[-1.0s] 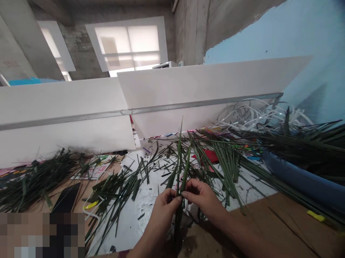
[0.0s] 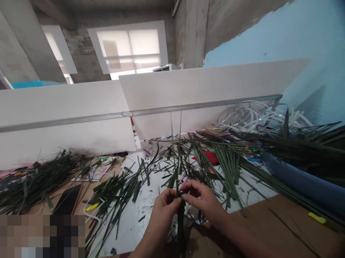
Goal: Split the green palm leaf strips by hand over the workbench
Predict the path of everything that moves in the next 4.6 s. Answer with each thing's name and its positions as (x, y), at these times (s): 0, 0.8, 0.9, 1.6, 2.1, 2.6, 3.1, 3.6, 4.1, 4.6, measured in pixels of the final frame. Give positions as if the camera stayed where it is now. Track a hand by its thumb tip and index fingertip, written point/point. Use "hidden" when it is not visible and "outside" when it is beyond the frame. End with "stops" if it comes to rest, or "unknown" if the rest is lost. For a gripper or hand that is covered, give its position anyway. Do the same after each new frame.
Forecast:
left hand: (184, 198)/(180, 199) (180, 196)/(174, 193) (179, 196)/(172, 192) (179, 201)/(174, 194) (178, 201)/(173, 195) (179, 199)/(173, 194) (178, 200)/(172, 195) (181, 200)/(176, 195) (185, 199)/(180, 196) (185, 198)/(183, 198)
right hand: (183, 195)/(182, 191) (186, 202)/(180, 197) (186, 209)/(177, 206) (189, 213)/(177, 210) (188, 212)/(180, 211) (186, 209)/(179, 210) (184, 209)/(178, 212) (182, 198)/(185, 201) (183, 196)/(187, 198) (183, 195)/(185, 193)

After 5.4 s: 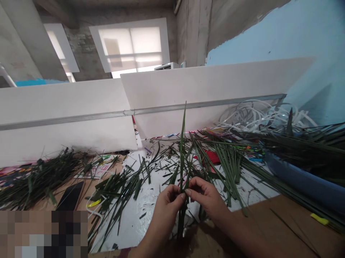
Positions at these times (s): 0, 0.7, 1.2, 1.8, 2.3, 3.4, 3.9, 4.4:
folded green palm leaf strip: (182, 193) (178, 192) (181, 193) (183, 195) (181, 196) (177, 191) (172, 192) (173, 187)
left hand: (188, 193)/(183, 196) (182, 192)/(178, 194) (184, 196)/(181, 194) (187, 199)/(183, 198) (188, 198)/(183, 200) (179, 191)/(174, 194) stops
right hand: (186, 189)/(187, 191) (187, 194)/(177, 189) (186, 191)/(183, 186) (185, 189)/(188, 193) (183, 193)/(188, 195) (190, 190)/(185, 183) (222, 165)/(218, 155) (209, 178)/(200, 158)

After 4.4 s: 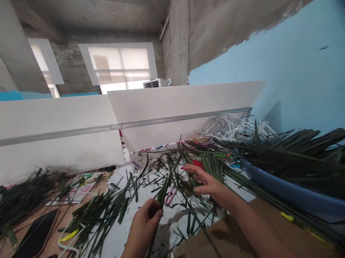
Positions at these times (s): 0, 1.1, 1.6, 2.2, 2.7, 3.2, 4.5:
folded green palm leaf strip: (160, 204) (169, 208) (164, 207) (158, 210) (161, 209) stops
left hand: (165, 210)/(161, 212) (168, 211)/(169, 213) (163, 210)/(162, 213) (161, 209)/(158, 212) (166, 211)/(161, 213) (167, 209)/(166, 213) (164, 210)/(160, 211)
right hand: (193, 190)/(185, 170) (180, 184)/(183, 181) (172, 184)/(174, 183) (158, 202)/(161, 195) (164, 203)/(165, 199) (164, 203)/(165, 192) (166, 198)/(166, 194)

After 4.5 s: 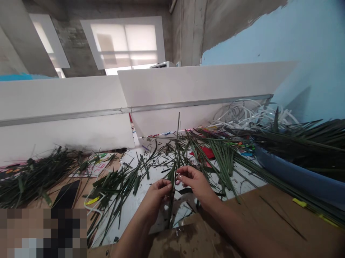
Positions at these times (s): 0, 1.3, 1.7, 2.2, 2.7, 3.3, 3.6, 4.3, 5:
folded green palm leaf strip: (174, 186) (175, 182) (179, 179) (179, 179) (181, 177) (173, 179) (174, 180) stops
left hand: (176, 185)/(171, 187) (177, 183)/(173, 185) (180, 183)/(176, 184) (183, 182)/(180, 182) (185, 177)/(180, 180) (176, 176)/(173, 179) (173, 177)/(174, 178) (178, 183)/(175, 180) (178, 185)/(175, 181)
right hand: (178, 176)/(178, 173) (176, 181)/(179, 182) (180, 174)/(185, 175) (180, 174)/(183, 173) (181, 170)/(183, 172) (175, 180)/(172, 178) (177, 180)/(171, 177) (178, 177)/(178, 177) (179, 176)/(177, 174)

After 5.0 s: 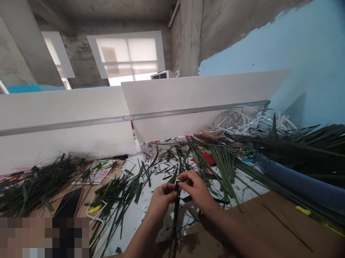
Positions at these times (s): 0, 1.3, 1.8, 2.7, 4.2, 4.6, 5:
left hand: (180, 192)/(177, 188) (180, 190)/(177, 189) (182, 191)/(180, 188) (182, 190)/(179, 191) (183, 185)/(181, 186) (181, 185)/(180, 187) (177, 182)/(177, 186)
right hand: (180, 183)/(179, 181) (177, 187)/(175, 182) (179, 185)/(178, 180) (179, 183)/(184, 186) (181, 180)/(183, 181) (183, 182)/(178, 183) (181, 184)/(173, 182)

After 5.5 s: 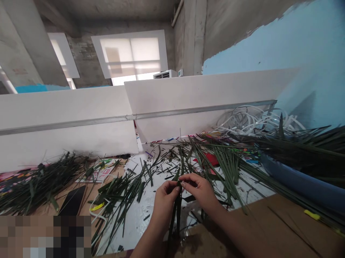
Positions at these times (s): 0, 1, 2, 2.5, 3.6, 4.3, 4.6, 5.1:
left hand: (182, 186)/(181, 186) (186, 190)/(185, 192) (175, 185)/(172, 186) (178, 187)/(173, 187) (183, 192)/(183, 190) (182, 193)/(182, 193) (182, 193)/(181, 193) (183, 193)/(178, 194)
right hand: (182, 183)/(179, 180) (184, 180)/(185, 182) (181, 191)/(175, 188) (178, 193)/(177, 195) (183, 183)/(185, 185) (182, 183)/(181, 184) stops

